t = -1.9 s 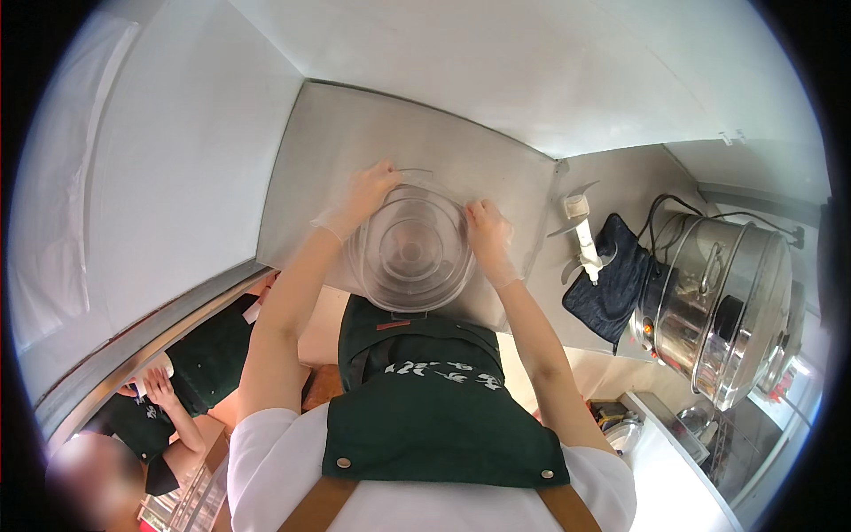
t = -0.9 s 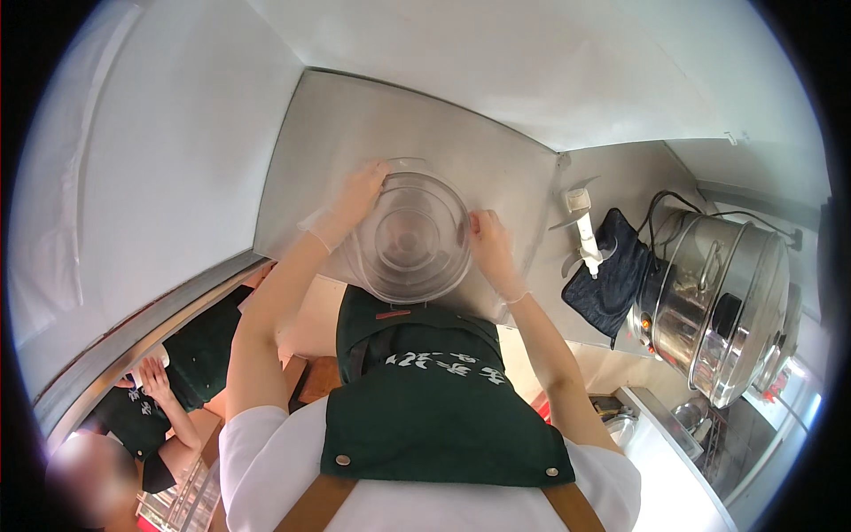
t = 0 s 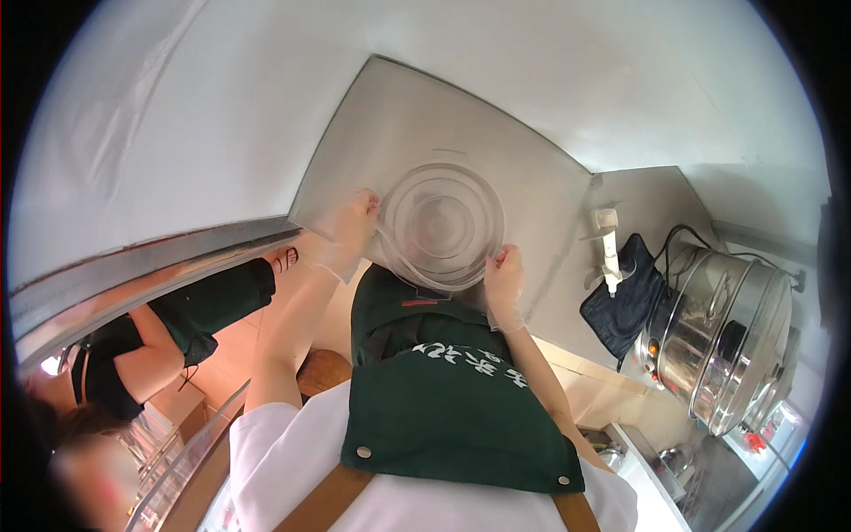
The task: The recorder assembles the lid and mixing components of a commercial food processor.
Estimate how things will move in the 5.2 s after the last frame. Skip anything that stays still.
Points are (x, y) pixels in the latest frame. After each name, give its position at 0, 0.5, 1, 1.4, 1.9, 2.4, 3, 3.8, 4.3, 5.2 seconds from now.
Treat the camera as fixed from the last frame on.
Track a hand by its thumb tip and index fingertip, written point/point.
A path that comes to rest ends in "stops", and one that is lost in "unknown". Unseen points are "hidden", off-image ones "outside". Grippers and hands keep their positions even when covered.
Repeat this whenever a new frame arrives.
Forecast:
clear round plastic lid: (440, 225) (459, 217) (460, 204) (459, 207) (452, 225) (446, 222) stops
left hand: (379, 209)/(377, 200) (410, 184)/(413, 177) (413, 174)/(412, 165) (418, 184)/(417, 176) (391, 223)/(391, 215) (378, 250)/(388, 237) (374, 252)/(392, 246) (380, 256)/(389, 255) (382, 260)/(388, 257) (378, 258)/(377, 258)
right hand: (490, 260)/(504, 249) (505, 247)/(520, 234) (502, 230)/(516, 223) (510, 236)/(523, 221) (493, 267)/(508, 252) (485, 278)/(487, 270) (492, 286)/(484, 276) (478, 289)/(476, 285) (448, 292)/(446, 286) (438, 283)/(440, 280)

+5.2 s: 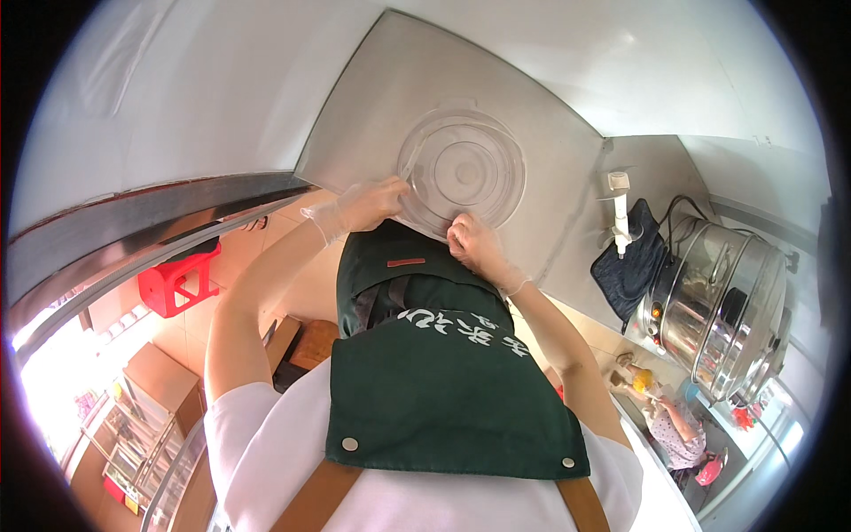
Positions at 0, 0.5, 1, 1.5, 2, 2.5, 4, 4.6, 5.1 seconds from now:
left hand: (390, 214)/(389, 214) (392, 209)/(393, 209) (396, 200)/(399, 197) (403, 197)/(404, 194) (402, 189)/(412, 183) (412, 167)/(404, 145) (425, 130)/(422, 124) (431, 125)/(428, 118) (430, 125)/(427, 120)
right hand: (453, 240)/(456, 237) (449, 241)/(457, 237) (445, 235)/(441, 228) (436, 233)/(441, 230) (439, 229)/(441, 225) (439, 227)/(442, 223) (499, 130)/(501, 128) (509, 133)/(512, 133) (510, 127)/(515, 128)

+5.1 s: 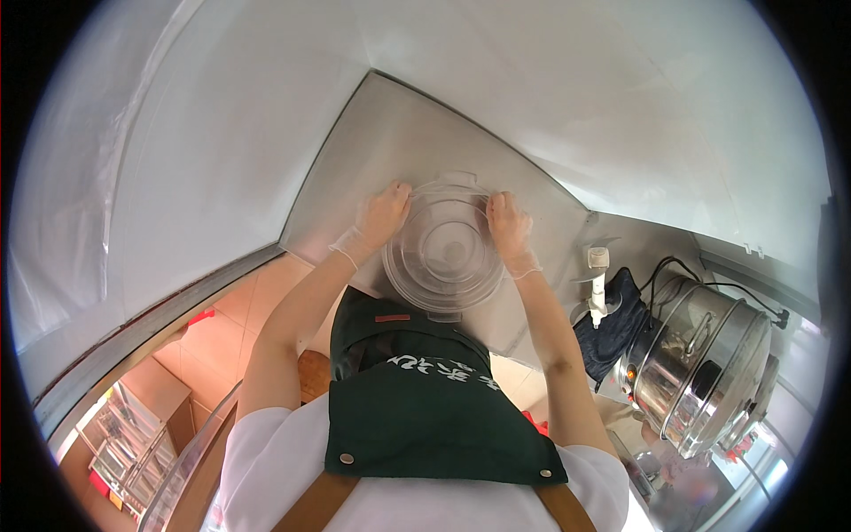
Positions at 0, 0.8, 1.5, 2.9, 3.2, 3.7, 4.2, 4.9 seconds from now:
clear round plastic lid: (445, 247) (446, 247) (447, 253) (427, 254) (428, 257) (425, 248) stops
translucent silicone sealing ring: (445, 247) (446, 247) (447, 253) (432, 257) (432, 262) (426, 250) stops
left hand: (410, 200)/(407, 195) (422, 196)/(423, 193) (474, 198)/(480, 193) (447, 208)/(467, 198) (449, 223)/(465, 210) (416, 319)/(419, 301) (419, 317)/(422, 306) (419, 314)/(425, 306)
right hand: (490, 201)/(495, 202) (490, 197)/(494, 200) (500, 210)/(490, 202) (490, 260)/(487, 248) (489, 282)/(485, 270) (490, 284)/(483, 275) (476, 295)/(473, 289) (478, 297)/(480, 296)

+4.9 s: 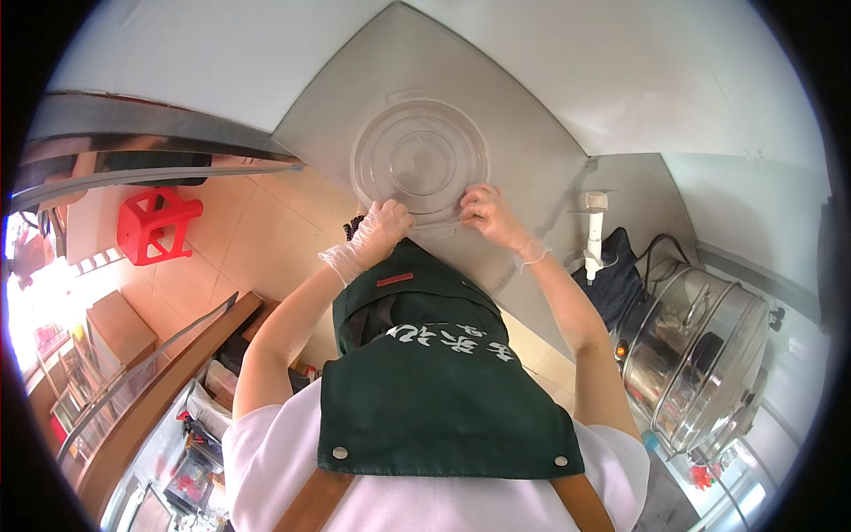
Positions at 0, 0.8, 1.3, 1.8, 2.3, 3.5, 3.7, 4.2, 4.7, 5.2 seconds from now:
left hand: (402, 236)/(410, 225) (393, 243)/(403, 233) (393, 239)/(403, 229) (396, 234)/(405, 225) (397, 228)/(406, 220) (446, 218)/(455, 206) (443, 220)/(449, 209) (367, 167)/(348, 158) (362, 148)/(346, 138) (364, 142)/(355, 134)
right hand: (468, 225)/(470, 223) (463, 227)/(466, 221) (456, 227)/(451, 222) (463, 224)/(453, 210) (487, 207)/(480, 195) (488, 171)/(489, 168) (484, 166)/(485, 162) (476, 169)/(479, 170) (417, 99)/(409, 93) (430, 102)/(426, 100)

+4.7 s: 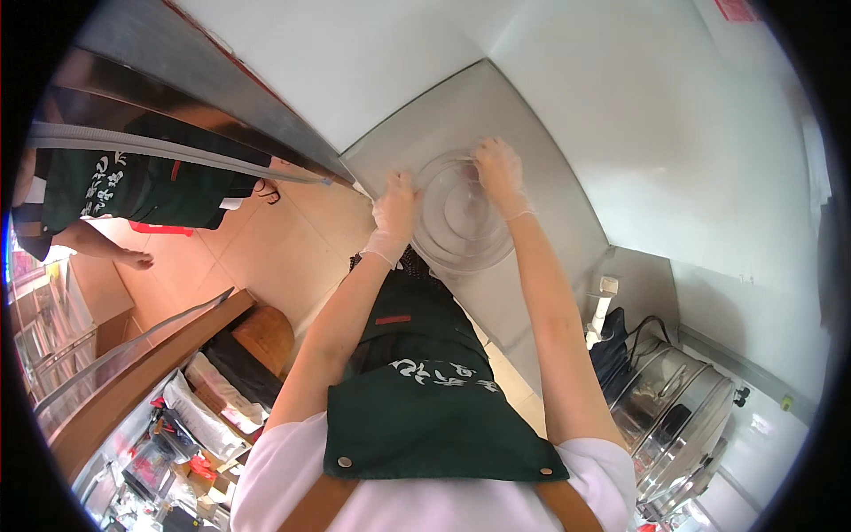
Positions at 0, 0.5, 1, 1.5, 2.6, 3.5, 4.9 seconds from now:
clear round plastic lid: (464, 211) (465, 210) (464, 209) (463, 207) (465, 221) (469, 231) (470, 230)
translucent silicone sealing ring: (464, 211) (465, 211) (464, 211) (462, 209) (463, 223) (465, 232) (468, 232)
left hand: (419, 193)/(406, 179) (423, 189)/(416, 179) (421, 181)/(416, 176) (417, 176)/(412, 175) (407, 207)/(412, 190) (412, 225)/(408, 223) (430, 197)/(430, 182)
right hand: (483, 163)/(477, 154) (490, 166)/(487, 163) (491, 165)/(492, 164) (487, 156)/(488, 155) (477, 170)/(477, 166) stops

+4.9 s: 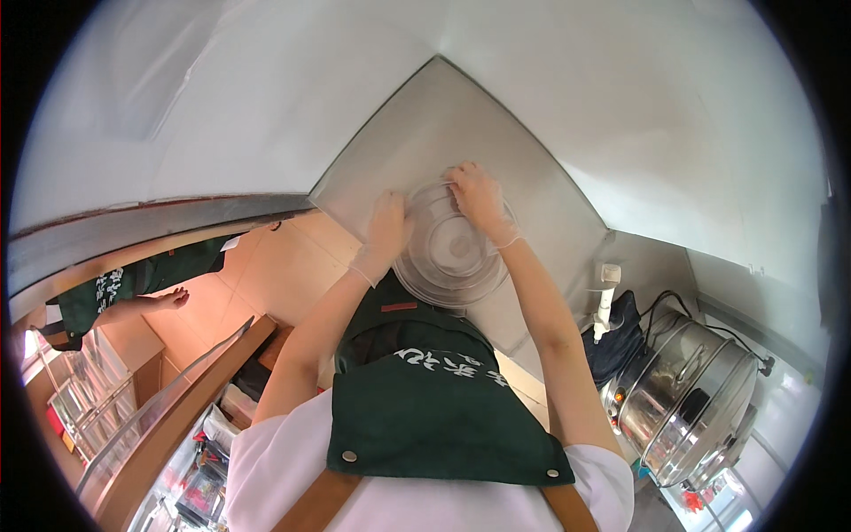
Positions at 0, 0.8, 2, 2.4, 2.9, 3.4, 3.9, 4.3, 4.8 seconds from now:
left hand: (408, 215)/(405, 199) (413, 201)/(426, 180) (464, 187)/(473, 183) (472, 182)/(472, 179) (474, 181)/(474, 180) (477, 187)/(479, 183) (476, 181)/(479, 178) (476, 179)/(479, 176) (484, 190)/(485, 185)
right hand: (456, 185)/(451, 179) (514, 250)/(515, 248) (507, 247)/(510, 246) (509, 245)/(515, 243) (515, 244)/(519, 242) stops

